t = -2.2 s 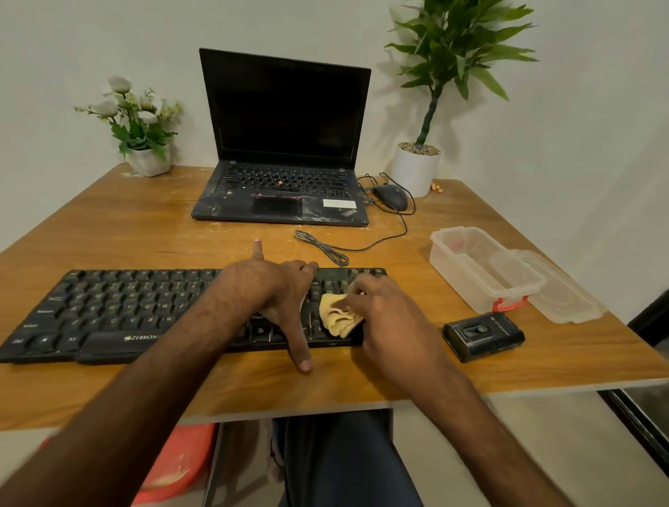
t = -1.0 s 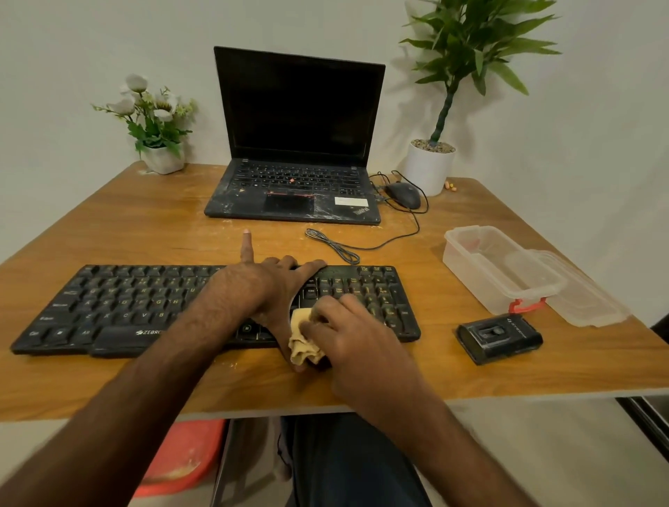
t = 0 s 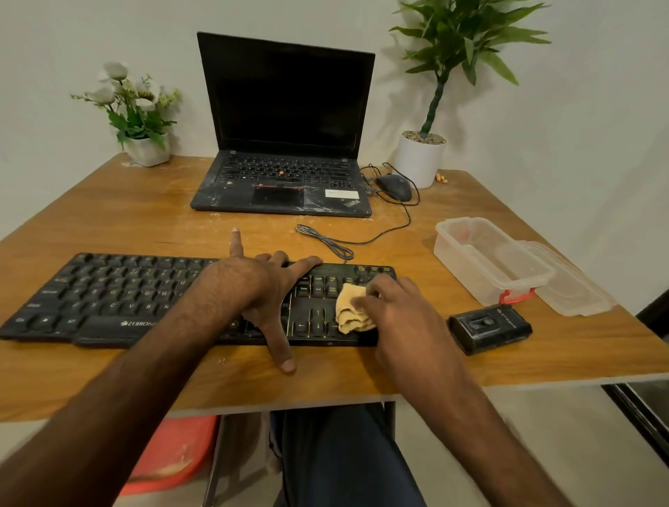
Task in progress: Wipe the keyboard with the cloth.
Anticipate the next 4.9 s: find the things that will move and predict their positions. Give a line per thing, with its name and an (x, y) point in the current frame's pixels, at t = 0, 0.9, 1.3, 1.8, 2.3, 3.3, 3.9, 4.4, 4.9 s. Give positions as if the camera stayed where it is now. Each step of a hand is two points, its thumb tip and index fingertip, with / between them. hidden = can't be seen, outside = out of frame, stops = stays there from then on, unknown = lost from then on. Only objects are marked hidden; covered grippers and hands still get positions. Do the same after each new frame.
yellow cloth: (353, 308) (348, 264) (348, 277) (362, 320) (361, 273) (373, 291) (386, 305) (389, 302) (389, 309)
black keyboard: (211, 298) (205, 308) stops
left hand: (288, 361)/(318, 249) (294, 361)/(315, 248) (292, 364)/(317, 252) (302, 362)/(314, 250) (351, 357)/(325, 256) (344, 364)/(329, 254) stops
right hand: (366, 312)/(342, 279) (363, 266)/(357, 254) (362, 274)/(351, 252) (379, 322)/(351, 284) (380, 272)/(363, 255) (387, 296)/(378, 264) (402, 307)/(387, 283) (406, 307)/(390, 282) (399, 313)/(385, 286)

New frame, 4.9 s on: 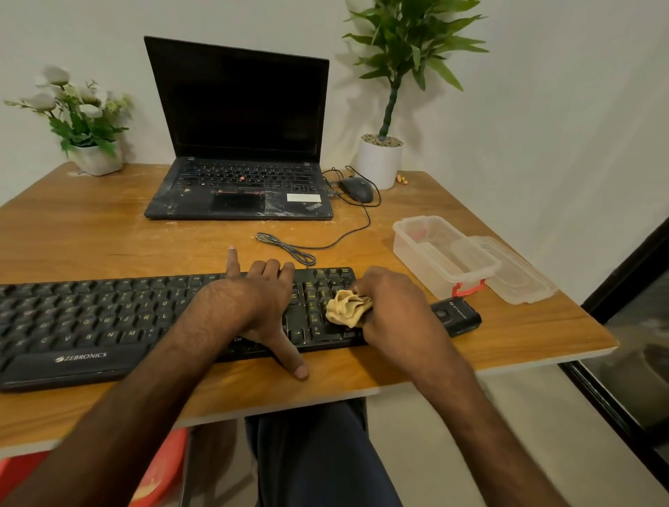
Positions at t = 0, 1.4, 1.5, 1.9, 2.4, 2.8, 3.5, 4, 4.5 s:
yellow cloth: (347, 308) (311, 301) (311, 305) (298, 263) (327, 269) (354, 269) (334, 343) (354, 345) (369, 341)
black keyboard: (159, 321) (167, 320) (171, 319) (170, 319) (172, 320) (173, 320) (164, 322) (166, 325) (162, 328)
left hand: (301, 370)/(289, 258) (306, 368)/(286, 259) (298, 364)/(272, 261) (282, 363)/(265, 264) stops
right hand: (357, 312)/(343, 286) (329, 303)/(304, 280) (329, 305)/(304, 277) (301, 270)/(298, 262) (334, 273)/(326, 262) (366, 275)/(359, 262) (363, 379)/(333, 336) (371, 400)/(356, 346) (380, 397)/(371, 344)

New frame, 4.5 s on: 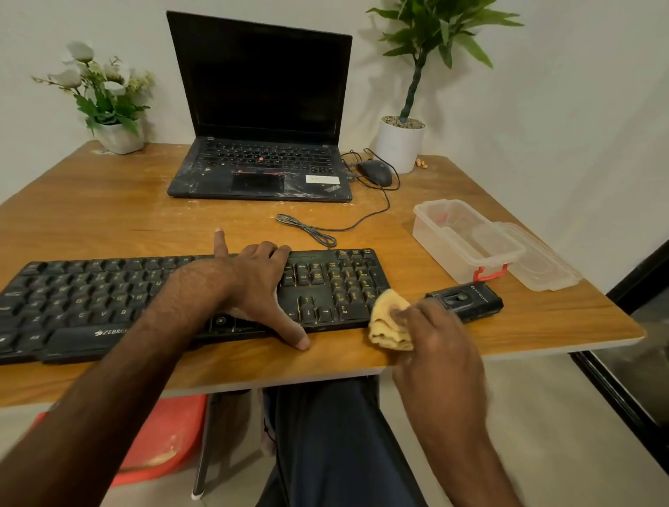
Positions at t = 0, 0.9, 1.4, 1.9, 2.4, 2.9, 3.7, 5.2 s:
yellow cloth: (389, 321) (309, 278) (304, 283) (295, 285) (296, 290) (290, 281) (314, 312) (296, 286)
black keyboard: (188, 300) (190, 311) (190, 312) (195, 315) (195, 316) (196, 315) (193, 317) (192, 322)
left hand: (304, 339)/(286, 245) (301, 343)/(272, 248) (301, 345)/(275, 248) stops
right hand: (398, 375)/(391, 323) (322, 281)/(318, 251) (316, 290)/(308, 263) (306, 299)/(300, 258) (306, 303)/(291, 266) (304, 281)/(293, 255) (324, 338)/(312, 290) (312, 298)/(290, 269)

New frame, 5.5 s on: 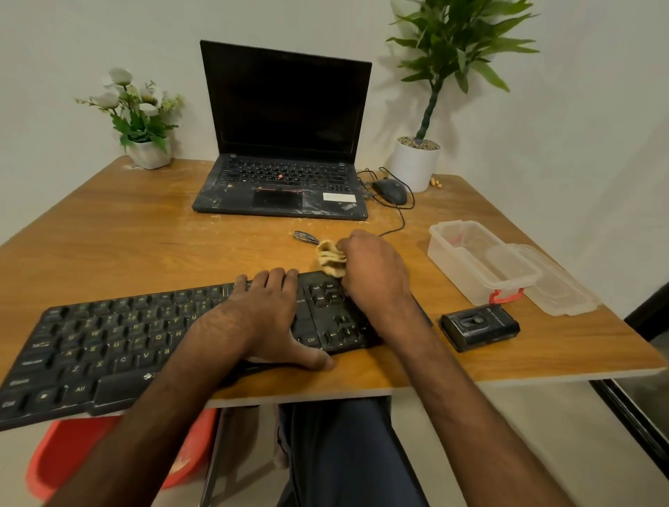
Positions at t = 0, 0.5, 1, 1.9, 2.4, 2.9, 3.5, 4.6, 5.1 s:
yellow cloth: (331, 258) (347, 261) (336, 273) (328, 319) (333, 299) (347, 314) (346, 338) (322, 322) (337, 304)
black keyboard: (213, 338) (221, 334) (230, 330) (228, 334) (226, 332) (232, 330) (242, 331) stops
left hand: (329, 362)/(296, 267) (319, 366)/(282, 263) (298, 371)/(265, 272) (301, 370)/(266, 271) (298, 373)/(267, 270) (307, 366)/(269, 268) (308, 368)/(274, 270) (303, 373)/(272, 271) (303, 371)/(272, 271)
right hand: (348, 257)/(340, 246) (361, 260)/(348, 244) (357, 281)/(341, 260) (357, 328)/(322, 305) (357, 313)/(331, 289) (371, 343)/(347, 307) (370, 374)/(351, 333) (348, 338)/(323, 308) (353, 306)/(331, 279)

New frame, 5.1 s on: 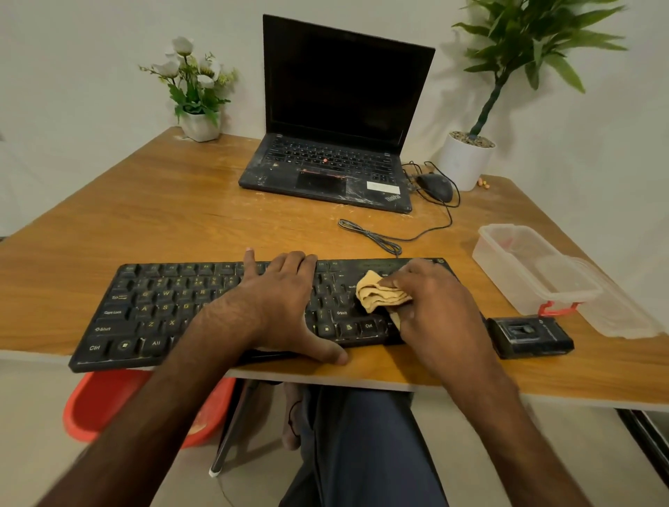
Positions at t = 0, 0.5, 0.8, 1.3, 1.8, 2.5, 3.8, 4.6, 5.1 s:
yellow cloth: (380, 294) (390, 298) (339, 291) (345, 273) (354, 254) (342, 265) (337, 275) (366, 245) (368, 245)
black keyboard: (282, 309) (283, 308) (283, 307) (284, 309) (286, 308) (283, 309) (283, 311) (300, 292) (302, 293)
left hand: (342, 355)/(315, 252) (342, 359)/(316, 253) (343, 358)/(315, 253) (343, 356)/(315, 253) (345, 355)/(316, 254) (343, 359)/(316, 254) (344, 358)/(318, 254) (318, 331)/(278, 237) (318, 333)/(278, 243)
right hand: (397, 297)/(377, 267) (391, 290)/(364, 270) (362, 310)/(335, 280) (355, 272)/(336, 250) (366, 262)/(347, 231) (356, 272)/(343, 246) (355, 284)/(334, 254) (379, 257)/(374, 230) (381, 251)/(374, 235)

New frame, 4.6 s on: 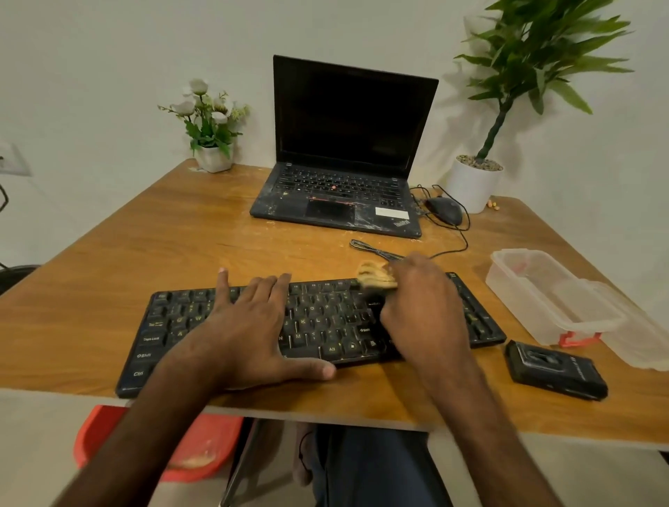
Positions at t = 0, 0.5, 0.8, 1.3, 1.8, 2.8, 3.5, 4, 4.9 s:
yellow cloth: (376, 276) (378, 274) (306, 285) (318, 284) (318, 279) (312, 282) (349, 275) (345, 268) (366, 282)
right hand: (389, 289)/(383, 260) (391, 280)/(383, 264) (318, 283)/(302, 264) (331, 283)/(317, 263) (331, 282)/(324, 262) (320, 285)/(306, 264) (352, 278)/(346, 264) (353, 273)/(356, 263) (342, 279)/(368, 246)

